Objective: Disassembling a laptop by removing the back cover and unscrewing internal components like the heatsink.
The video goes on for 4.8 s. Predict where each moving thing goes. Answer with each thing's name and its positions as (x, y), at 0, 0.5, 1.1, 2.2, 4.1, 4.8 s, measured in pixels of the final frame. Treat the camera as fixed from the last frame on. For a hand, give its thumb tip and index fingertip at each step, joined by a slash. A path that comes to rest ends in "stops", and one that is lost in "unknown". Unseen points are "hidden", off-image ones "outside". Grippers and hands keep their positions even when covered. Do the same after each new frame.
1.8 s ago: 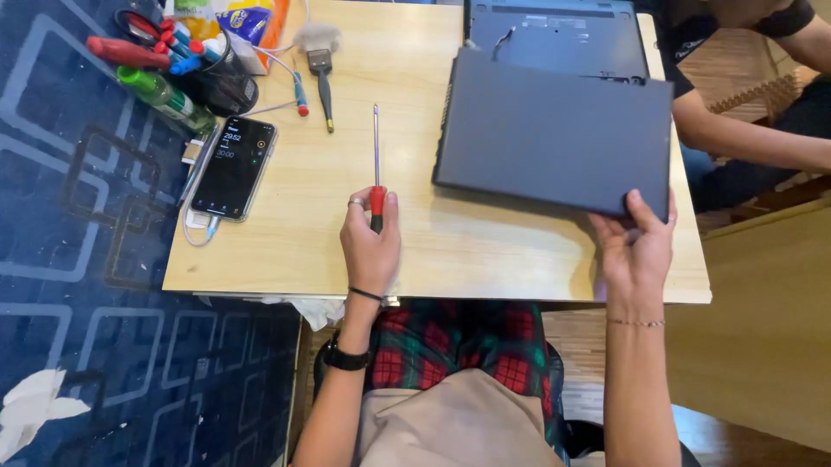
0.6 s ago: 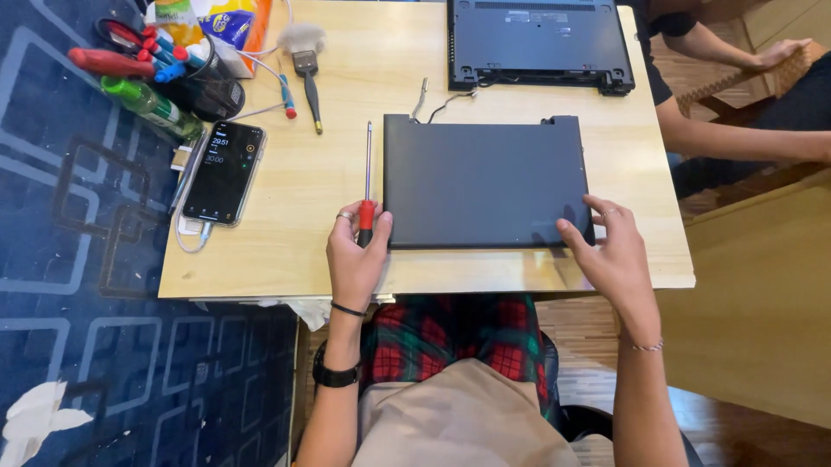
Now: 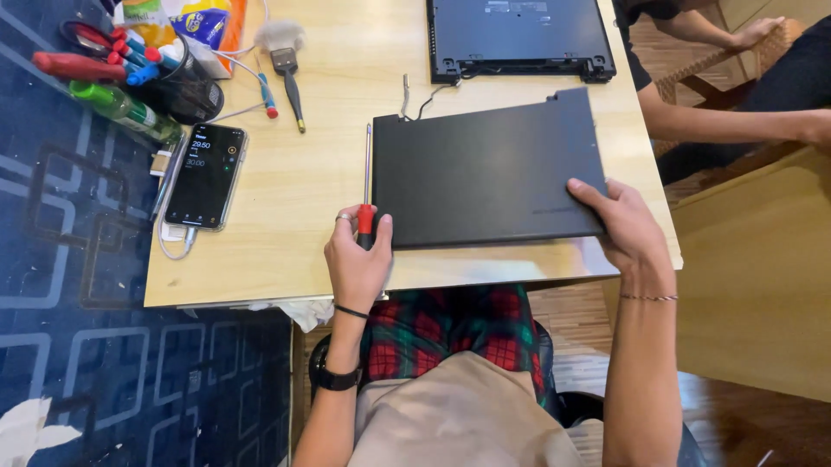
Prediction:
black laptop: (488, 174) (455, 132) (445, 183) (455, 180) (449, 172) (445, 183)
black laptop back cover: hidden hidden (437, 188) (443, 186) hidden (517, 35)
large red and black screwdriver: (366, 215) (347, 203) (317, 190) (328, 207) (326, 207) (338, 166)
laptop cooling fan: hidden hidden hidden hidden (500, 132) (506, 164)
left hand: (388, 219)/(371, 211) (360, 196)/(368, 209) (345, 194)/(327, 187) (346, 205)/(335, 198) (343, 207)/(336, 197) (367, 179)/(335, 162)
right hand: (561, 174)/(568, 182) (485, 221)/(489, 151) (371, 256)/(390, 208) (391, 260)/(389, 215) unknown

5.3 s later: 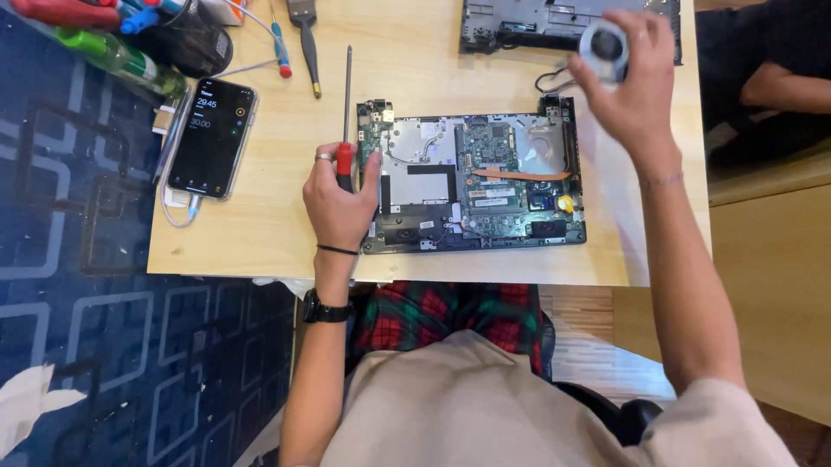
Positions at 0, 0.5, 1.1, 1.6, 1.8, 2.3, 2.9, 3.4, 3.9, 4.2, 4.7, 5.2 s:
large red and black screwdriver: (344, 154) (354, 172) (652, 210) (684, 147) (672, 135) (595, 115) (598, 115) (602, 127) (607, 102) (593, 103) (581, 109) (554, 116)
laptop cooling fan: (605, 47) hidden hidden hidden hidden hidden hidden hidden hidden (595, 6) stops
left hand: (378, 155)/(352, 154) (373, 170)/(368, 160) (464, 230)/(471, 204) (488, 188)/(491, 160) (489, 184)/(487, 168) (490, 186)/(484, 169) (499, 182)/(494, 163) (514, 181)/(510, 180) (502, 176)/(505, 171) (500, 174)/(503, 170) (501, 175)/(503, 172) (524, 148)/(535, 145)

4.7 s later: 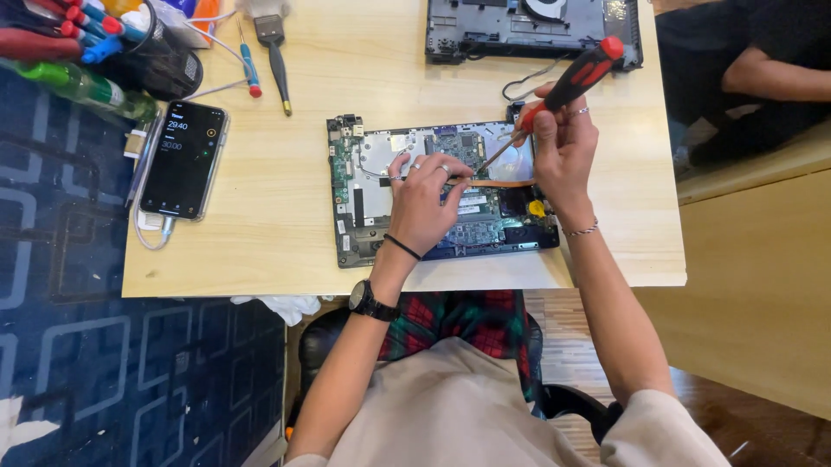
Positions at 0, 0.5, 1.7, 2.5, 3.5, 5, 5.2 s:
large red and black screwdriver: (536, 114) (508, 123) (502, 141) (507, 136) (510, 153) (476, 138) (477, 139)
left hand: (468, 181)/(470, 178) (487, 155)/(499, 150) (501, 161)/(498, 156) (502, 157)/(508, 145) (508, 171)/(493, 159) (475, 157)/(466, 153) (477, 157)/(469, 154)
right hand: (542, 112)/(535, 97) (492, 137)/(492, 115) (491, 124)/(508, 91) (514, 127)/(506, 88) (496, 128)/(524, 100) (476, 113)/(489, 90) (476, 113)/(491, 92)

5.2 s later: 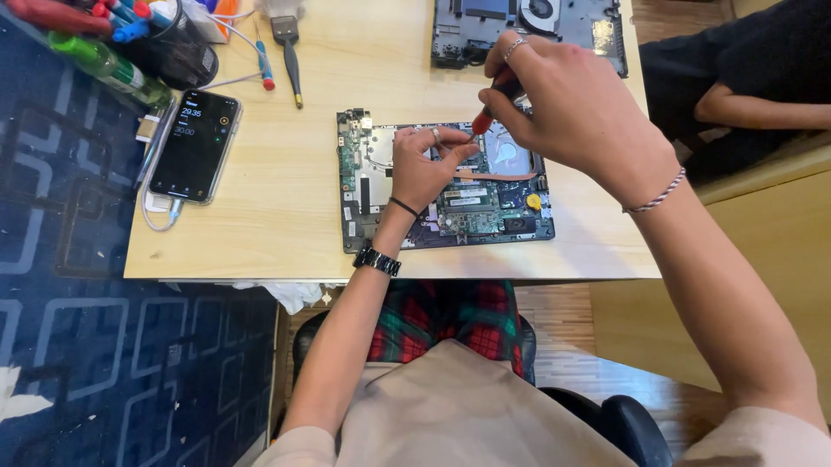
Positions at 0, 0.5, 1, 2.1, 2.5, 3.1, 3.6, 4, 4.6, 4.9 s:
large red and black screwdriver: (484, 119) (481, 123) (477, 127) (484, 122) (481, 128) (481, 131) (481, 128) (482, 108) (489, 138) (488, 137)
right hand: (484, 95)/(498, 76) (477, 101)/(498, 92) (466, 96)/(490, 86) (469, 99)/(480, 71) (482, 118)/(471, 80) (481, 120)/(477, 85) (478, 119)/(467, 86) (470, 121)/(462, 79) (491, 128)/(489, 115) (488, 131)/(490, 116)

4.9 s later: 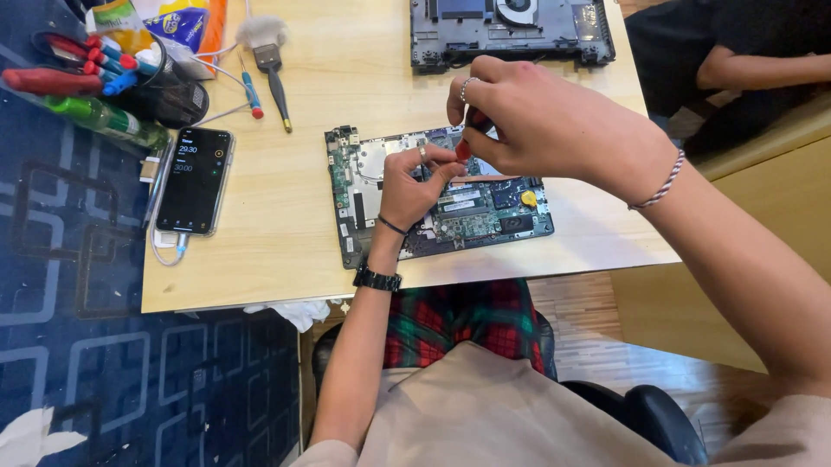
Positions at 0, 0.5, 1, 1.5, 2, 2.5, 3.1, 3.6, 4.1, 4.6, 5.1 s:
large red and black screwdriver: (465, 147) (469, 129) (461, 152) (451, 139) (459, 163) (466, 141) (455, 142) (459, 158) (498, 152) stops
left hand: (465, 164)/(463, 164) (466, 166)/(460, 168) (460, 170)/(465, 160) (462, 175)/(451, 159) (465, 176)/(466, 159) (462, 173)/(458, 174) (468, 177)/(453, 159) (463, 172)/(461, 168) (489, 164)/(492, 163) stops
right hand: (463, 141)/(465, 125) (453, 136)/(461, 112) (443, 144)/(442, 105) (441, 145)/(427, 119) (463, 164)/(435, 120) (447, 155)/(443, 124) (440, 147)/(432, 123) (451, 138)/(449, 120) (498, 137)/(493, 123) stops

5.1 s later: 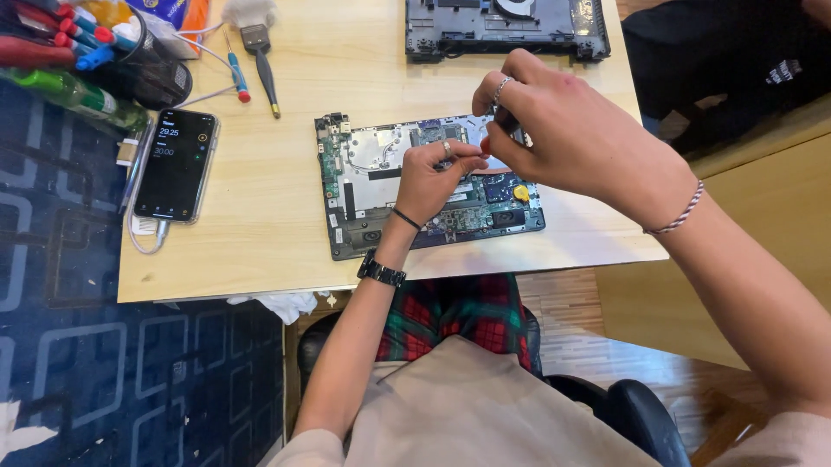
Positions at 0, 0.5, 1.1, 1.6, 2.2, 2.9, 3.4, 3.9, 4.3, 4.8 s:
large red and black screwdriver: (490, 143) (481, 155) (485, 144) (489, 150) (490, 148) (481, 149) (483, 153) (491, 87) (485, 64) (505, 63)
left hand: (483, 159)/(484, 158) (484, 165)/(480, 165) (488, 167)/(487, 158) (489, 165)/(487, 151) (493, 168)/(480, 154) (490, 166)/(475, 157) (493, 169)/(472, 141) (472, 119)/(483, 112) (470, 106)/(479, 104) (468, 98)/(473, 99)
right hand: (489, 132)/(486, 114) (486, 153)/(453, 123) (474, 143)/(463, 93) (462, 120)/(479, 93) (482, 130)/(481, 84) (472, 129)/(472, 94) (476, 139)/(475, 106) (484, 55)/(539, 30) (507, 11)/outside (545, 35)/(570, 3)

